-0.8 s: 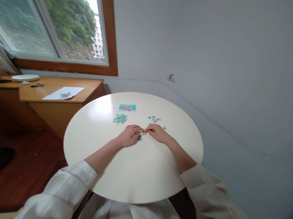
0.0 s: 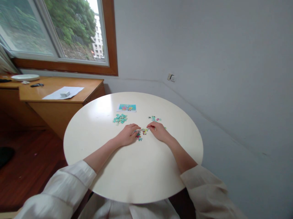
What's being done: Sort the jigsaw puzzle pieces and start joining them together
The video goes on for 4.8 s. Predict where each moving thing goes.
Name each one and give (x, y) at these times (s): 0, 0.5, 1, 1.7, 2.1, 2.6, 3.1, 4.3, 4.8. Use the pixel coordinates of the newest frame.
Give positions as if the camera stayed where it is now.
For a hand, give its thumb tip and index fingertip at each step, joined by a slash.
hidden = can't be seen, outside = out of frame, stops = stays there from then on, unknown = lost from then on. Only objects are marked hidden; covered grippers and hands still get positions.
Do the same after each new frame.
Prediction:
left hand: (137, 132)/(142, 130) (135, 131)/(140, 129) (135, 131)/(140, 129) (133, 128)/(137, 126) stops
right hand: (150, 127)/(146, 129) (158, 124)/(153, 124) (157, 125)/(153, 124) (165, 118)/(161, 118) (165, 118)/(161, 118) (160, 121)/(159, 120) (161, 122)/(158, 122) (156, 119)/(156, 123) (148, 127)/(148, 122)

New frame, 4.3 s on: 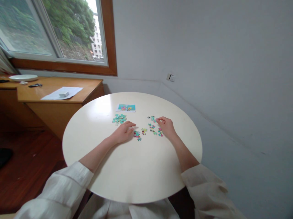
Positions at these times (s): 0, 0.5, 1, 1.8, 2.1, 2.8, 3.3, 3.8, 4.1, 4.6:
puzzle piece with black tab: (152, 130) (152, 130) (152, 130) (152, 130) (152, 130) (152, 130) (152, 130) (158, 128) stops
left hand: (134, 128)/(137, 126) (134, 128)/(137, 126) (133, 128)/(137, 127) (140, 141)/(141, 133) (139, 140)/(141, 132) (138, 134)/(139, 130) (138, 134)/(139, 129) (135, 131)/(138, 130) stops
right hand: (155, 119)/(156, 122) (147, 127)/(147, 122) (155, 124)/(154, 120) (144, 134)/(143, 129) (146, 135)/(145, 130) (160, 128)/(159, 129) (157, 129)/(159, 129) (158, 129)/(157, 129) stops

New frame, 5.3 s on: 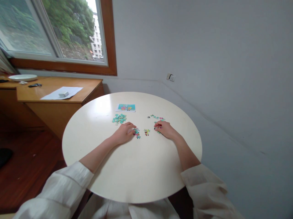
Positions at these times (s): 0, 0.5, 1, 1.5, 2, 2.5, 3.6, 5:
puzzle piece with black tab: (155, 128) (155, 123) (152, 124) (152, 126) (151, 127) (150, 128) stops
right hand: (155, 130)/(154, 128) (154, 123)/(154, 122) (152, 125)/(152, 123) (151, 126)/(150, 125) (150, 128)/(148, 126) (150, 128)/(148, 125) (150, 129)/(150, 129) (149, 132)/(149, 130)

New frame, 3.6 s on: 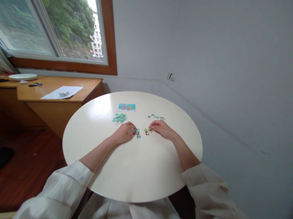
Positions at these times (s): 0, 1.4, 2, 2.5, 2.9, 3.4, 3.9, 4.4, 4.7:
puzzle piece with black tab: (151, 128) (150, 130) (150, 129) (149, 129) (148, 130) (147, 131) (147, 133) stops
left hand: (134, 130)/(137, 131) (134, 131)/(138, 131) (142, 139)/(149, 135) stops
right hand: (150, 128)/(151, 128) (149, 131)/(150, 130) (148, 127)/(150, 129) (148, 129)/(149, 129) (147, 131)/(148, 131) (147, 132)/(148, 131) (148, 134)/(149, 135) (148, 135)/(148, 135) (149, 130)/(147, 131)

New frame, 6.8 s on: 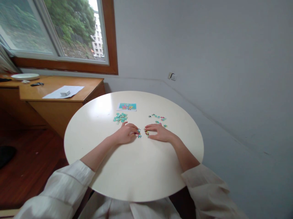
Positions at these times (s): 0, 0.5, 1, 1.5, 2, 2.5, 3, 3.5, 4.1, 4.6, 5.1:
right hand: (149, 137)/(143, 131) (147, 138)/(143, 132) (146, 139)/(142, 133) (145, 139)/(142, 132) (145, 138)/(141, 132) (144, 138)/(141, 131) (144, 138)/(141, 131) (144, 134)/(141, 132) stops

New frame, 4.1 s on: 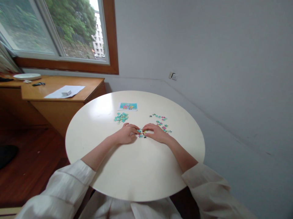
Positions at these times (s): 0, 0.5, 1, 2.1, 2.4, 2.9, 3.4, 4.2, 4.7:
left hand: (133, 135)/(140, 136) (134, 136)/(140, 137) (134, 136)/(141, 137) (139, 136)/(141, 136) stops

